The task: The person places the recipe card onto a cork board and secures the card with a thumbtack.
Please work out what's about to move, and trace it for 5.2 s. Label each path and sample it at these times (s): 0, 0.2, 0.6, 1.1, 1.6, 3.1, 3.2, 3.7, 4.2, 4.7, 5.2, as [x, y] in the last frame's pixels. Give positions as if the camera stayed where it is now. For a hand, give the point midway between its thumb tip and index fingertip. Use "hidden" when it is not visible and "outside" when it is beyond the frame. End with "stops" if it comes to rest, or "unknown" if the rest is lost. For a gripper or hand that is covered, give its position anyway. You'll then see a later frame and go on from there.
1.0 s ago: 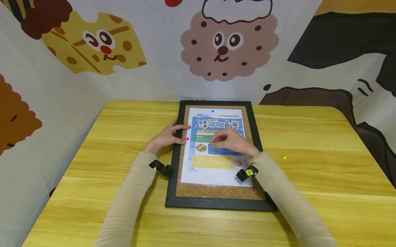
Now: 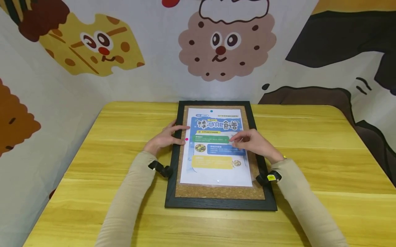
yellow thumbtack: [285, 157] hidden hidden hidden hidden [284, 157] [284, 157] [283, 155] [281, 151] [277, 148] [272, 143]
right hand: [232, 143] [238, 143] [249, 142] [261, 146] [272, 148] [286, 156] [286, 157] [285, 155] [282, 152] [276, 150] [271, 145]

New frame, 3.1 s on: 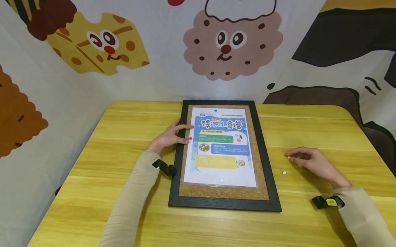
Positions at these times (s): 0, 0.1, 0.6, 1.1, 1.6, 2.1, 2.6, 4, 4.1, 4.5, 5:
yellow thumbtack: [289, 158] [289, 158] [288, 156] [286, 152] [282, 148] [277, 144] [269, 140] [249, 136] stops
right hand: [291, 157] [291, 157] [291, 156] [287, 152] [281, 150] [276, 145] [269, 140] [249, 136] stops

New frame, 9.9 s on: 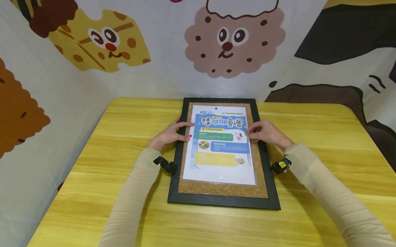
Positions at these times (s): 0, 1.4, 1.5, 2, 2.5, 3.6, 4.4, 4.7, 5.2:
white thumbtack: hidden [285, 171] [285, 171] [285, 171] [285, 171] [285, 171] [284, 170] [282, 168] [278, 161]
right hand: [248, 136] [264, 141] [266, 141] [274, 145] [285, 153] [287, 172] [284, 172] [283, 170] [280, 163]

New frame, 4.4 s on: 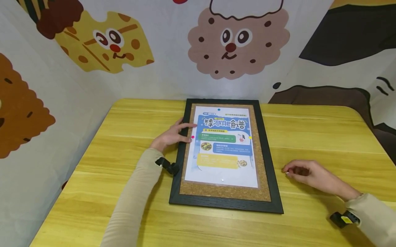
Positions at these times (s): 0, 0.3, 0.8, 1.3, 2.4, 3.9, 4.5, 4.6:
white thumbtack: [287, 173] [286, 171] [281, 163] [272, 155] [247, 146] [225, 164] [222, 175] [222, 177]
right hand: [288, 175] [286, 173] [283, 166] [273, 157] [248, 149] [225, 168] [222, 179] [222, 180]

